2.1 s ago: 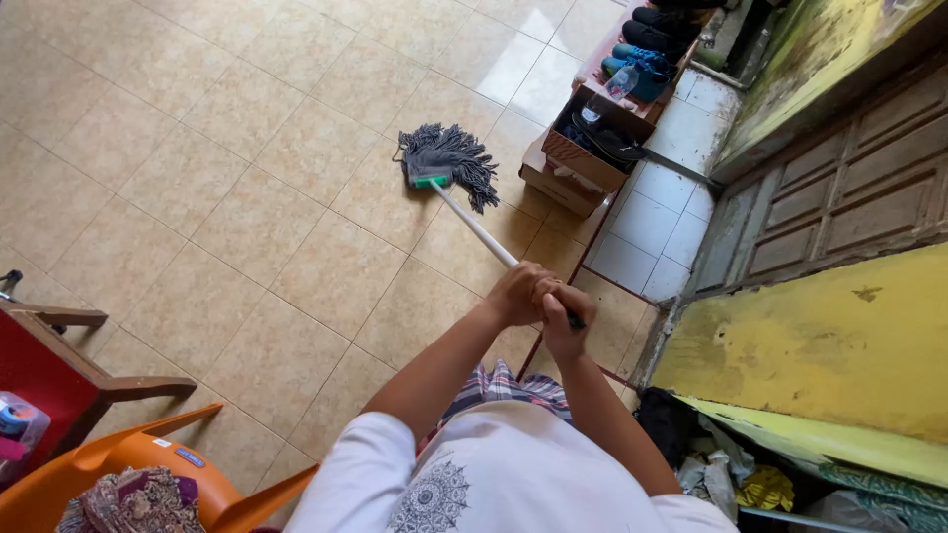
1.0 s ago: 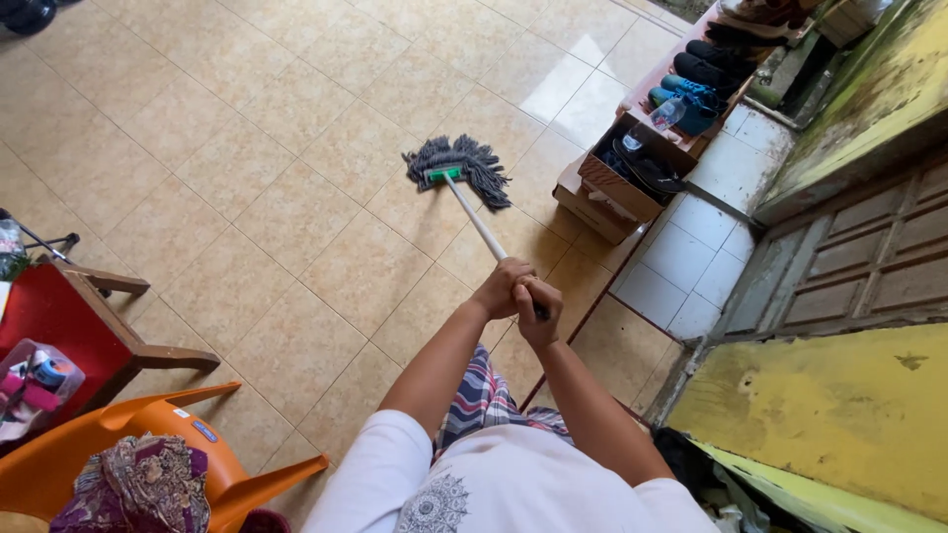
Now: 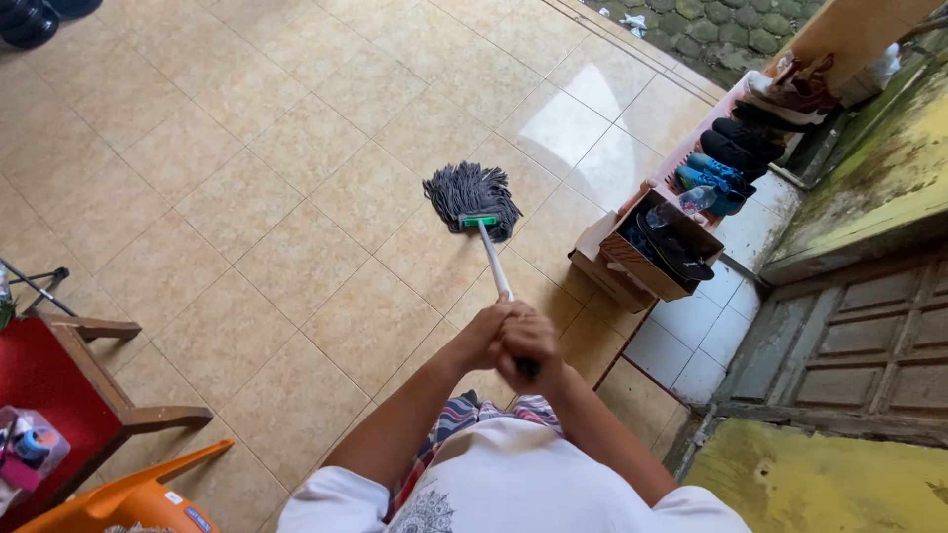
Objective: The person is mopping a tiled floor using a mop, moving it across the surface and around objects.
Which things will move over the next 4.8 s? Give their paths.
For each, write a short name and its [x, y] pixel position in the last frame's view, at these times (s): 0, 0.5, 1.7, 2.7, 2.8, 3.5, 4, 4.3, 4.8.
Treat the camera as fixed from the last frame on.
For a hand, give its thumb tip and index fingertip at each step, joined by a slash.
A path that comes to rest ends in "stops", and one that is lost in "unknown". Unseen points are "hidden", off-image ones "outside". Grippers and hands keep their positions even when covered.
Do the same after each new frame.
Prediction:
gray string mop with white handle: [481, 227] [502, 155] [620, 57] outside outside outside outside outside outside
left hand: [523, 337]/[526, 323] [526, 307]/[521, 305] [609, 160]/[613, 141] [659, 105]/[657, 99] [653, 96]/[654, 90] [612, 24]/[614, 19] [619, 22]/[616, 20] [627, 9]/[628, 5] outside
right hand: [499, 345]/[515, 353] [493, 304]/[509, 314] [593, 139]/[605, 148] [668, 63]/[673, 75] [666, 45]/[669, 60] outside outside outside outside

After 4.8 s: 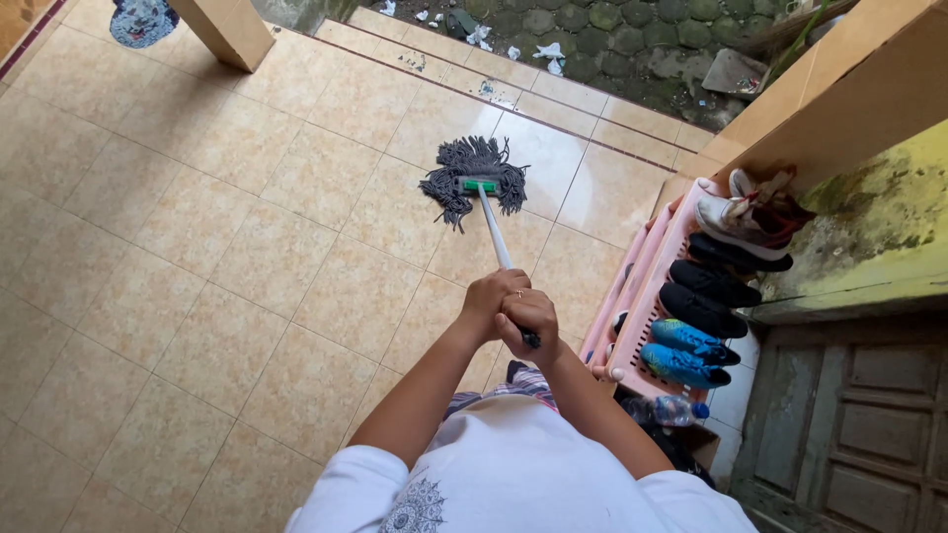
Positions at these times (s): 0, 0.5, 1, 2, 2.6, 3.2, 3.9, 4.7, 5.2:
gray string mop with white handle: [481, 191] [498, 145] [509, 109] [534, 153] [542, 158] [535, 161] [556, 184] [580, 178] [563, 182]
left hand: [524, 303]/[523, 297] [546, 269]/[544, 263] [546, 239]/[536, 232] [572, 274]/[573, 269] [566, 284]/[564, 286] [527, 279]/[528, 275] [554, 295]/[563, 285] [552, 286]/[552, 279] [538, 300]/[542, 295]
right hand: [497, 314]/[512, 325] [527, 277]/[545, 286] [512, 252]/[527, 256] [554, 274]/[564, 282] [538, 299]/[554, 311] [485, 279]/[496, 290] [521, 273]/[530, 289] [521, 272]/[530, 288] [491, 288]/[497, 303]

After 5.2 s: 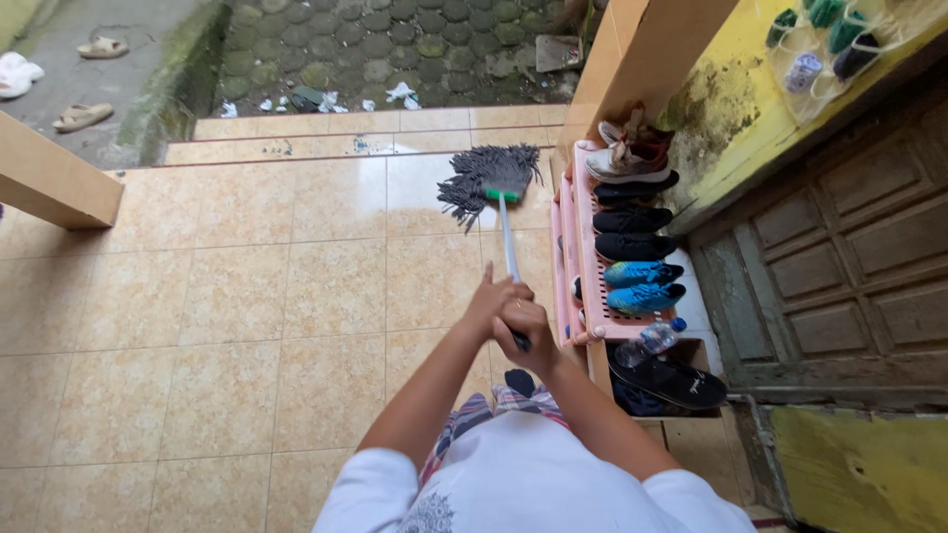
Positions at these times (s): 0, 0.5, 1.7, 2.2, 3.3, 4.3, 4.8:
gray string mop with white handle: [502, 201] [493, 204] [552, 293] [606, 415] [639, 501] [615, 426] outside
left hand: [524, 313]/[525, 307] [513, 310]/[517, 299] [563, 377]/[565, 368] [628, 499]/[625, 482] outside [633, 504]/[631, 493] outside
right hand: [497, 320]/[508, 330] [480, 321]/[495, 329] [552, 401]/[561, 411] outside outside outside outside

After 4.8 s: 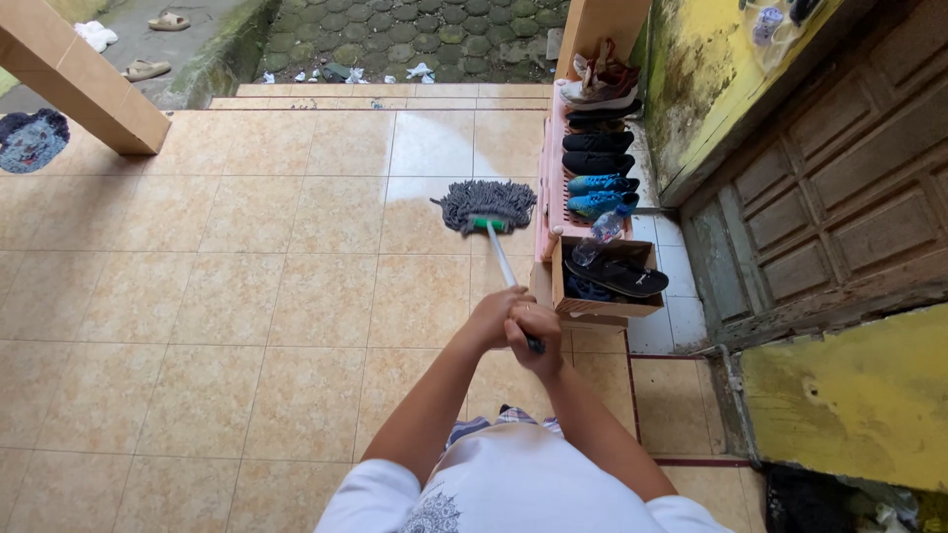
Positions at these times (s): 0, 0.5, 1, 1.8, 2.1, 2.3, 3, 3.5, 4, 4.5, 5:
gray string mop with white handle: [490, 230] [474, 269] [457, 274] [427, 349] [447, 313] [453, 306] [465, 351] [495, 422] outside [390, 464] [331, 362]
left hand: [529, 330]/[527, 321] [514, 371]/[523, 352] [493, 375]/[501, 354] [473, 477]/[478, 458] [486, 442]/[488, 427] [471, 423]/[476, 422] [531, 471]/[539, 451] [575, 512]/[571, 498] outside [519, 529]/[517, 527] [454, 404]/[448, 403]
right hand: [509, 319]/[517, 328] [482, 373]/[498, 387] [454, 387]/[469, 398] [430, 530]/outside [441, 482]/[452, 492] [424, 485]/[437, 495] outside outside outside outside [428, 441]/[438, 447]

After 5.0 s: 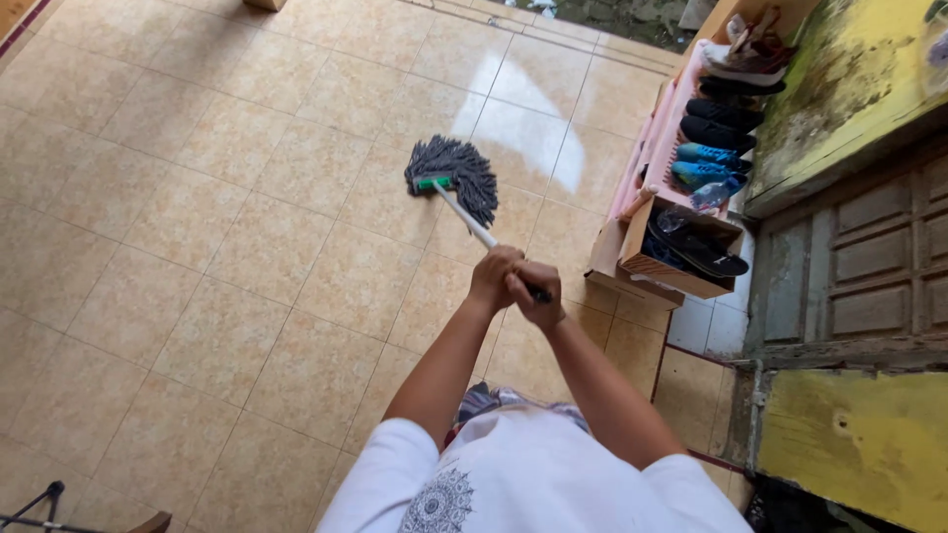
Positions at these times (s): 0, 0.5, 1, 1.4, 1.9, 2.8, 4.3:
gray string mop with white handle: [438, 188] [444, 153] [482, 75] [479, 18] outside outside outside
left hand: [524, 270]/[519, 268] [508, 260]/[504, 253] [527, 166]/[525, 164] [514, 110]/[523, 120] [506, 89]/[503, 81] [436, 16]/[439, 16] outside
right hand: [509, 273]/[514, 282] [488, 262]/[497, 270] [502, 155]/[518, 163] [505, 95]/[514, 102] [483, 43]/[497, 52] outside outside

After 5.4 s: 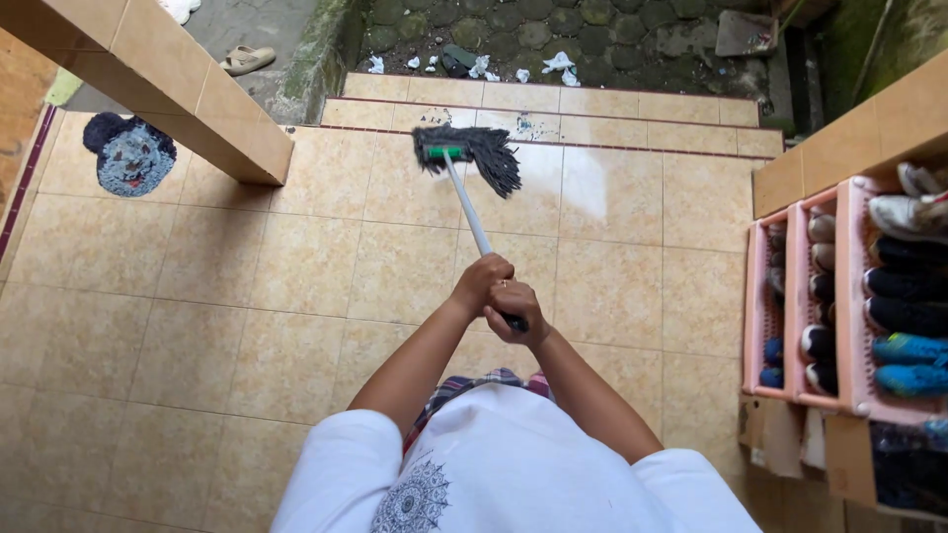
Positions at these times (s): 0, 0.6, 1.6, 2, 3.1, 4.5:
gray string mop with white handle: [447, 158] [377, 180] [350, 281] [349, 302] [306, 370] [194, 493]
left hand: [511, 287]/[504, 283] [432, 325]/[426, 320] [389, 415]/[391, 414] [407, 412]/[408, 409] [344, 468]/[354, 471] outside
right hand: [488, 309]/[503, 316] [373, 352]/[387, 363] [327, 477]/[347, 487] [345, 467]/[360, 476] outside outside

